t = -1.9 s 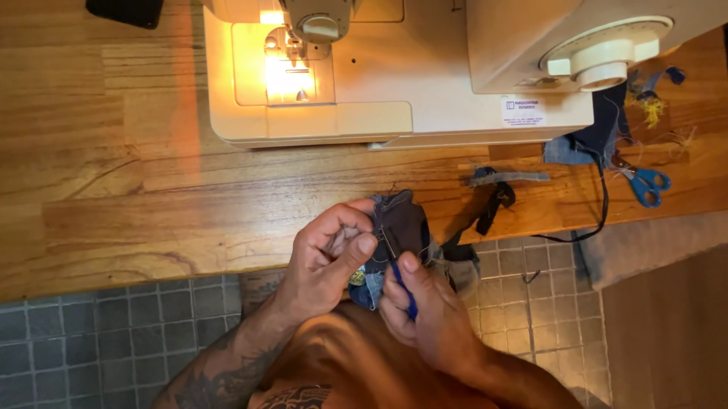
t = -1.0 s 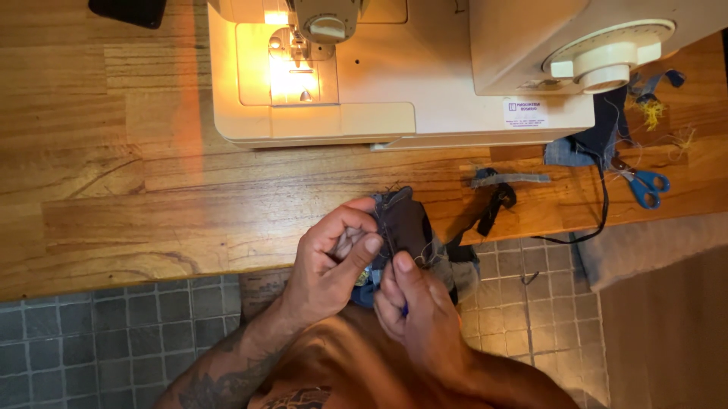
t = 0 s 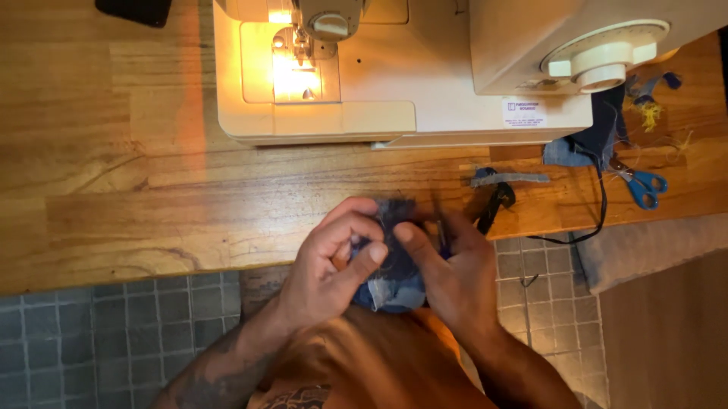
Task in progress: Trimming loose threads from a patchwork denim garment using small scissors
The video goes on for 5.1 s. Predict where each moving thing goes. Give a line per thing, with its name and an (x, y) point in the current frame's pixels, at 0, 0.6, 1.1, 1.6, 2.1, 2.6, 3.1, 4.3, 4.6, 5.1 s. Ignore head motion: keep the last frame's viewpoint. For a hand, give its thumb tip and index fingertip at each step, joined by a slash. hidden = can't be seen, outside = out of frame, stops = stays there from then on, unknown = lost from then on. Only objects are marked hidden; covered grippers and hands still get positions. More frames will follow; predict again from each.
patchwork denim garment: (391, 259) (390, 263) (392, 274) (403, 253) (397, 254) (399, 254) (398, 256) (392, 286) (375, 294) (342, 317)
purple-handled thread snips: (441, 233) (452, 245) (447, 237) (409, 293) (413, 289) (407, 269) (403, 263) (446, 256) (437, 299) (395, 282)
left hand: (383, 251)/(382, 245) (394, 259)/(383, 238) (393, 249)/(391, 250) (381, 245)/(382, 239) (382, 243)/(382, 244) (383, 243)/(382, 242) (385, 245)/(383, 243) (387, 267)/(377, 252) (369, 267)/(373, 269) (333, 275)/(345, 272)
right hand: (395, 216)/(411, 234) (415, 234)/(422, 245) (414, 235)/(417, 242) (415, 271)/(404, 316) (414, 268)/(412, 317) (411, 263)/(410, 306) (408, 265)/(421, 311) (402, 255)/(413, 251) (385, 297)/(397, 292) (367, 314)/(353, 272)

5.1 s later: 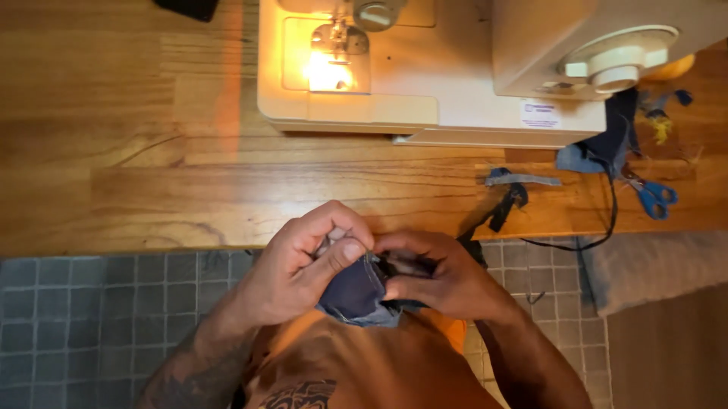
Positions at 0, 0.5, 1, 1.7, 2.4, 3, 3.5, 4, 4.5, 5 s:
patchwork denim garment: (362, 290) (351, 277) (345, 284) (146, 235) (312, 196) (270, 201) (287, 208) (344, 205) (322, 211) (310, 216)
purple-handled thread snips: (412, 265) (418, 237) (375, 235) (386, 211) (600, 157) (545, 201) (554, 222) (614, 201) hidden hidden
left hand: (359, 244)/(368, 246) (338, 262)/(339, 209) (310, 279)/(320, 266) (18, 141)/(5, 112) (129, 107)/(108, 92) unknown
right hand: (384, 291)/(371, 253) (385, 236)/(385, 243) (357, 253)/(353, 262) (360, 248)/(370, 242) (542, 196)/(587, 171) (521, 213)/(549, 207) (551, 229)/(551, 209) (605, 201)/(620, 182) (598, 239)/(612, 235) (568, 238)/(567, 230)

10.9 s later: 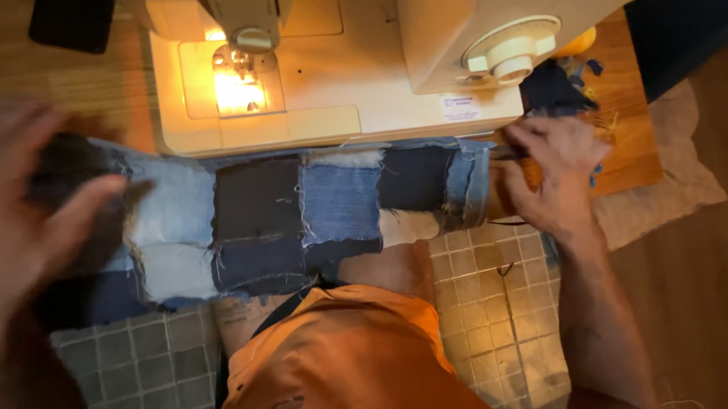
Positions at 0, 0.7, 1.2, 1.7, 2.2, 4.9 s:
patchwork denim garment: (245, 222) (188, 238) (150, 245) (136, 247) (129, 251) (191, 241)
left hand: (113, 178)/(63, 110) (132, 209)/(126, 201) (129, 239)/(147, 213) outside outside outside
right hand: (509, 163)/(509, 131) (493, 153)/(498, 165) (488, 183)/(463, 178) (400, 204)/(379, 193) (404, 214)/(387, 201) (533, 148)/(542, 154)

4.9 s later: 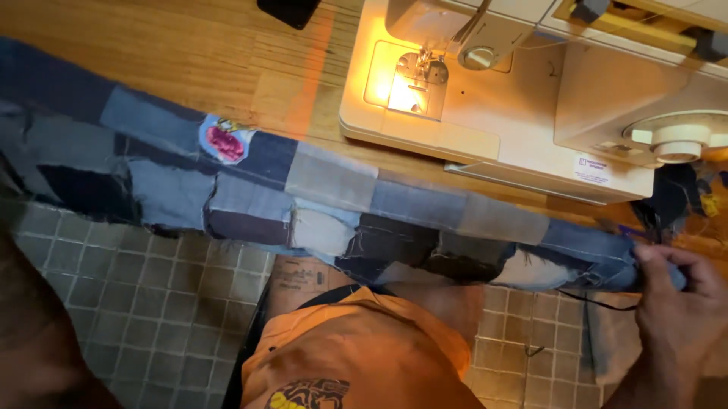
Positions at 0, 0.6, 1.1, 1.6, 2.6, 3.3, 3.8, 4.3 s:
patchwork denim garment: (313, 210) (233, 150) (195, 139) (216, 167) hidden (153, 107) (179, 140) (180, 167)
right hand: (646, 243)/(653, 252) (480, 248)/(472, 234) (429, 291)/(402, 260) (410, 297)/(427, 291) unknown

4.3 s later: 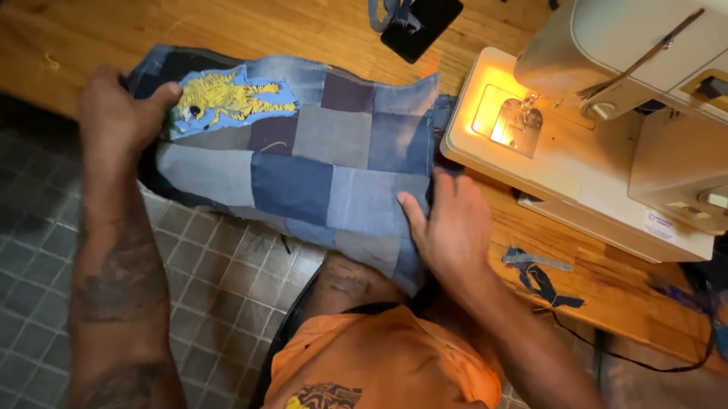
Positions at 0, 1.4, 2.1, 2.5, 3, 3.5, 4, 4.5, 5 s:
patchwork denim garment: (296, 153) (307, 133) (329, 152) (344, 147) (365, 152) (370, 157) stops
left hand: (180, 94)/(142, 90) outside (481, 211)/(475, 187) (490, 208)/(509, 171) (503, 206)/(513, 178) (519, 202)/(526, 170) (524, 199)/(532, 181) (514, 195)/(526, 178) (522, 212)/(531, 183)
right hand: (403, 198)/(436, 182) (470, 97)/(519, 61) (484, 223)/(511, 206) (490, 222)/(503, 213) (518, 220)/(511, 223) (570, 237)/(559, 241) (531, 231)/(525, 237) (519, 246)/(537, 234) (512, 228)/(519, 224)

